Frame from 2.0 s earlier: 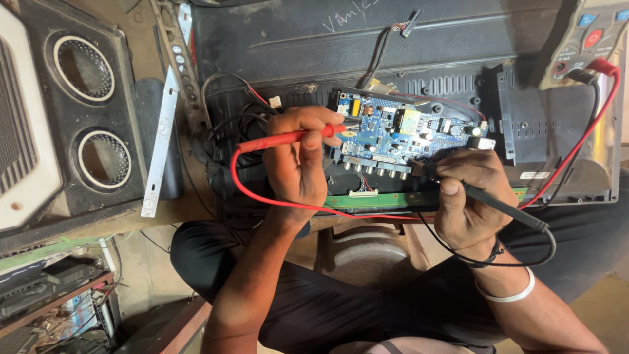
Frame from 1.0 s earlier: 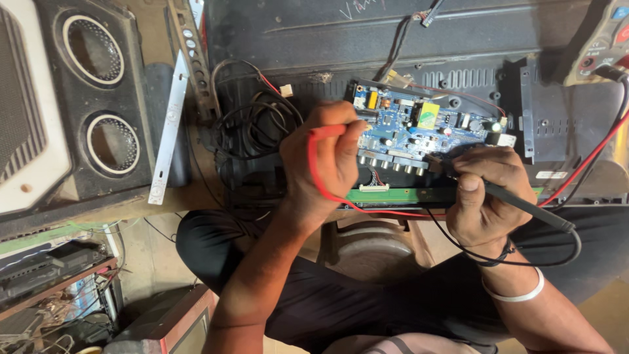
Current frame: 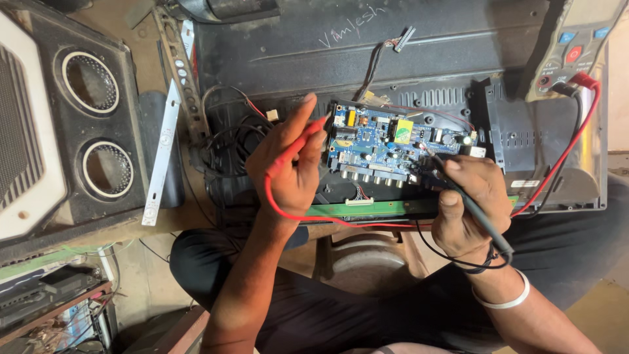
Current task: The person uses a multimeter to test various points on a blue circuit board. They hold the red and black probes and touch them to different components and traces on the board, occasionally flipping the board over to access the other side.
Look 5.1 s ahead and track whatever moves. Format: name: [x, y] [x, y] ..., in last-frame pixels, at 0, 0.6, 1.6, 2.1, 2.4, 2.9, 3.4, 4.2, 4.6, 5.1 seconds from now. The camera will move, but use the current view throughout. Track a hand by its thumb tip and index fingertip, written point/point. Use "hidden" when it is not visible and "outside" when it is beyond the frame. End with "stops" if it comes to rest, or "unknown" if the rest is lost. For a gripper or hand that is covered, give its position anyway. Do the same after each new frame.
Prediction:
red multimeter probe: [299, 144] [316, 141] [308, 139] [311, 147] [316, 144] [307, 139] [307, 136] [309, 141] [316, 146] [346, 182]
black multimeter probe: [472, 206] [432, 191] [425, 200] [477, 190] [469, 192] [512, 169] [526, 171] [510, 185] [485, 195] [504, 219]
blue circuit board: [403, 145] [398, 148] [402, 154] [397, 156] [394, 159] [408, 146] [421, 129] [419, 121] [409, 141] [406, 145]
left hand: [322, 129]/[308, 99] [327, 128]/[322, 82] [321, 128]/[325, 92] [327, 137]/[334, 107] [331, 136]/[339, 107] [327, 134]/[339, 112] [327, 131]/[334, 100] [330, 137]/[330, 100] [339, 142]/[333, 106] [372, 183]/[376, 159]
right hand: [445, 191]/[450, 163] [401, 188]/[410, 180] [392, 195]/[403, 185] [441, 178]/[462, 167] [420, 211]/[451, 187] [456, 174]/[503, 157] [478, 176]/[513, 164] [462, 184]/[495, 170] [451, 182]/[463, 174] [505, 216]/[458, 168]

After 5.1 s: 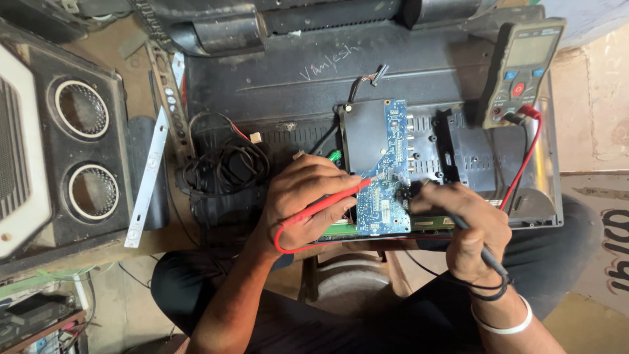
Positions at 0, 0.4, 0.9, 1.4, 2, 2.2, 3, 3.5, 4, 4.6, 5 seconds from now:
red multimeter probe: [326, 203] [316, 195] [320, 199] [321, 200] [321, 200] [321, 201] [310, 199] stops
black multimeter probe: [470, 233] [437, 227] [436, 222] [434, 223] [433, 224] [432, 224] [431, 224] [427, 224] [433, 224] [457, 214] [473, 215]
left hand: [351, 203]/[353, 181] [342, 190]/[344, 178] [347, 191]/[349, 181] [346, 195]/[351, 182] [347, 195]/[350, 183] [344, 194]/[349, 183] [336, 190]/[336, 187] stops
right hand: [469, 230]/[428, 187] [401, 214]/[410, 201] [405, 205]/[405, 190] [404, 208]/[404, 193] [402, 210]/[403, 192] [403, 210]/[403, 194] [400, 212]/[402, 197] [395, 211]/[396, 194] [399, 212]/[404, 197] [426, 203]/[435, 185] [446, 210]/[451, 198]

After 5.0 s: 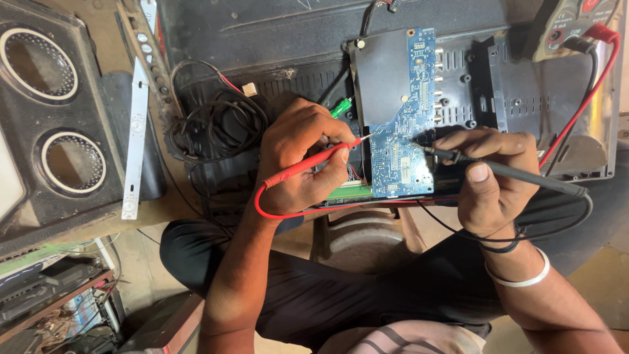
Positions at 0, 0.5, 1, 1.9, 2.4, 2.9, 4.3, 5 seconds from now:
black multimeter probe: [509, 172] [506, 173] [505, 173] [444, 168] [437, 171] [438, 168] [427, 169] [439, 168]
right hand: [476, 167]/[481, 151] [469, 172]/[464, 163] [464, 166]/[458, 158] [418, 167]/[419, 152] [413, 160]/[418, 156] [399, 160]/[416, 152] [400, 158]/[409, 158] [409, 151]/[419, 154]

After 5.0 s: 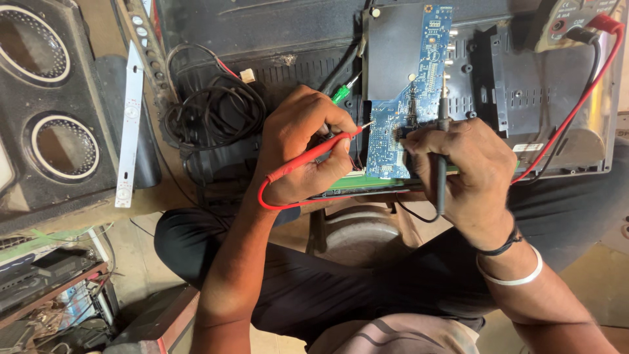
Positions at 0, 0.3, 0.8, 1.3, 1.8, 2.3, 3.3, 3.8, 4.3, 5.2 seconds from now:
right hand: [411, 140]/[421, 143] [413, 144]/[428, 143] [410, 143]/[427, 142] [415, 153]/[419, 155] [414, 154]/[421, 156] [416, 152]/[420, 151] [418, 151]/[421, 145] [419, 152]/[427, 143] [415, 158]/[423, 148] [400, 178]/[424, 150]

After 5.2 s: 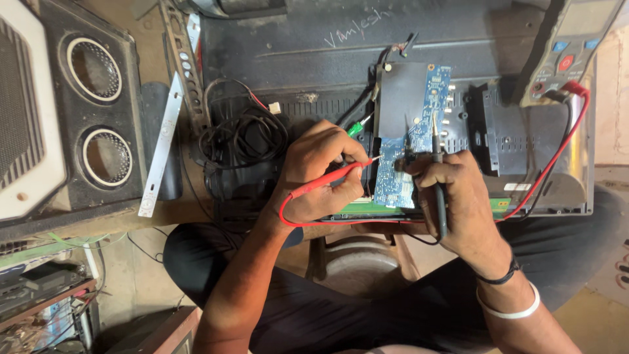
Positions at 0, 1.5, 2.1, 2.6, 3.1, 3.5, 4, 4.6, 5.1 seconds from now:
right hand: [407, 203]/[431, 178] [417, 195]/[424, 182] [405, 210]/[427, 181] [421, 197]/[426, 183] [420, 183]/[438, 175] [415, 195]/[422, 183] [411, 196]/[429, 182] stops

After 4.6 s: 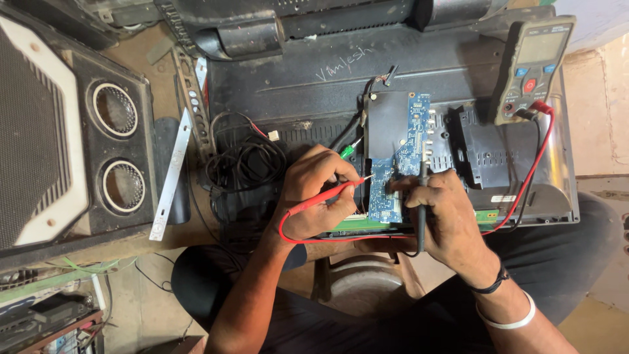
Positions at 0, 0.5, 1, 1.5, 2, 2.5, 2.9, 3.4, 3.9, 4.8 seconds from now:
right hand: [402, 211]/[413, 199] [402, 211]/[414, 199] [405, 211]/[412, 200] [404, 209]/[413, 199] [406, 208]/[412, 198] [409, 202]/[419, 192] [382, 229]/[412, 196] [380, 227]/[408, 196] stops

